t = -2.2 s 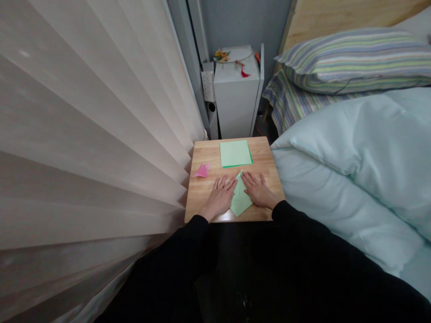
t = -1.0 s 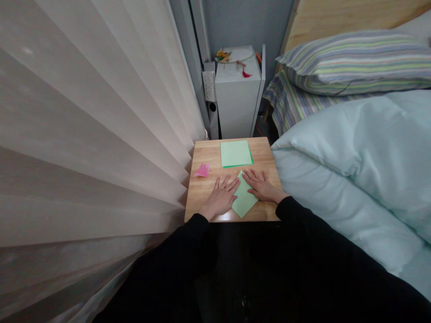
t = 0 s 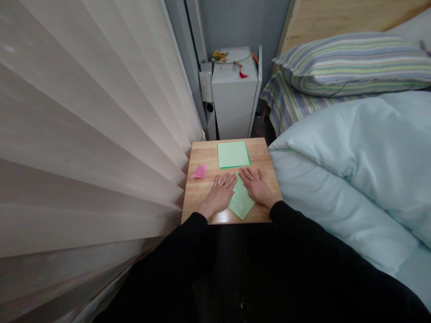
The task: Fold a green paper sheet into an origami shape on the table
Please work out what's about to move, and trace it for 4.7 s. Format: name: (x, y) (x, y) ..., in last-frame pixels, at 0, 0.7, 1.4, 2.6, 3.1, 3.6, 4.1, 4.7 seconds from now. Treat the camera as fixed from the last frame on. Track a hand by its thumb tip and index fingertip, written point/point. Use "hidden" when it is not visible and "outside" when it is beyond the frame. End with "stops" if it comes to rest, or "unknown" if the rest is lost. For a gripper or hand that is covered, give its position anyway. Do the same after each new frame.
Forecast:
left hand: (233, 192)/(239, 179) (232, 191)/(239, 179) (236, 184)/(238, 172) (232, 184)/(235, 183) (233, 186)/(235, 184) (232, 185)/(235, 186) (225, 186)/(233, 187) (235, 193)/(236, 181)

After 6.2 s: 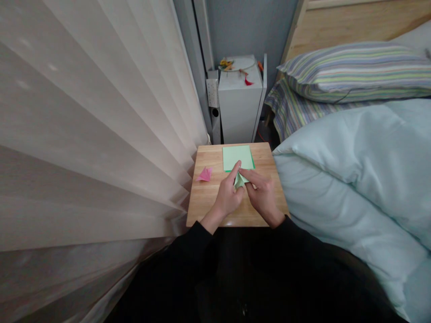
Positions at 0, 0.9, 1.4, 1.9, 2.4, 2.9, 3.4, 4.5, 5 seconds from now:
light green origami sheet: (240, 180) (237, 190) (240, 190) (240, 191) (241, 189) (239, 177) (240, 175) (244, 179) (243, 182)
left hand: (241, 186)/(243, 162) (236, 171)/(236, 167) (243, 173)/(243, 174) (243, 173)/(243, 177) (243, 173)/(243, 173) (240, 173)/(242, 174) (241, 173)/(241, 174) (239, 174)/(235, 166) (241, 178)/(238, 171)
right hand: (247, 180)/(236, 173) (245, 174)/(248, 177) (245, 175)/(248, 176) (245, 174)/(248, 175) (247, 172)/(252, 169) (247, 173)/(247, 176) (249, 174)/(248, 176) (253, 174)/(252, 176) (249, 177)/(249, 180)

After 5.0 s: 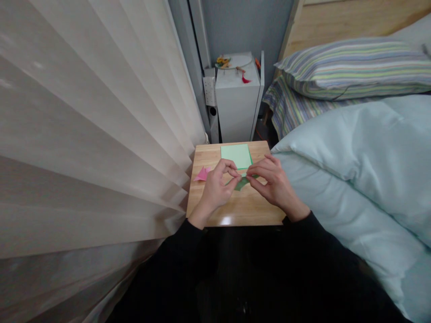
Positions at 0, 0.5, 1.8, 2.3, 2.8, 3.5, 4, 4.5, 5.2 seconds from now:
light green origami sheet: (242, 181) (241, 184) (245, 201) (241, 191) (242, 194) (241, 193) (238, 193) (235, 194) (235, 197)
left hand: (239, 177)/(236, 170) (233, 175)/(229, 172) (233, 188)/(232, 196) (233, 190)/(238, 180) (237, 195)/(234, 179) (239, 198)/(236, 181) (236, 196)/(229, 177) (231, 190)/(228, 175) (233, 190)/(230, 176)
right hand: (247, 177)/(247, 179) (261, 165)/(257, 165) (249, 177)/(249, 180) (233, 199)/(233, 186) (245, 192)/(248, 178) (256, 173)/(253, 183) (246, 187)/(240, 180) (240, 193)/(235, 180) (244, 198)/(233, 184)

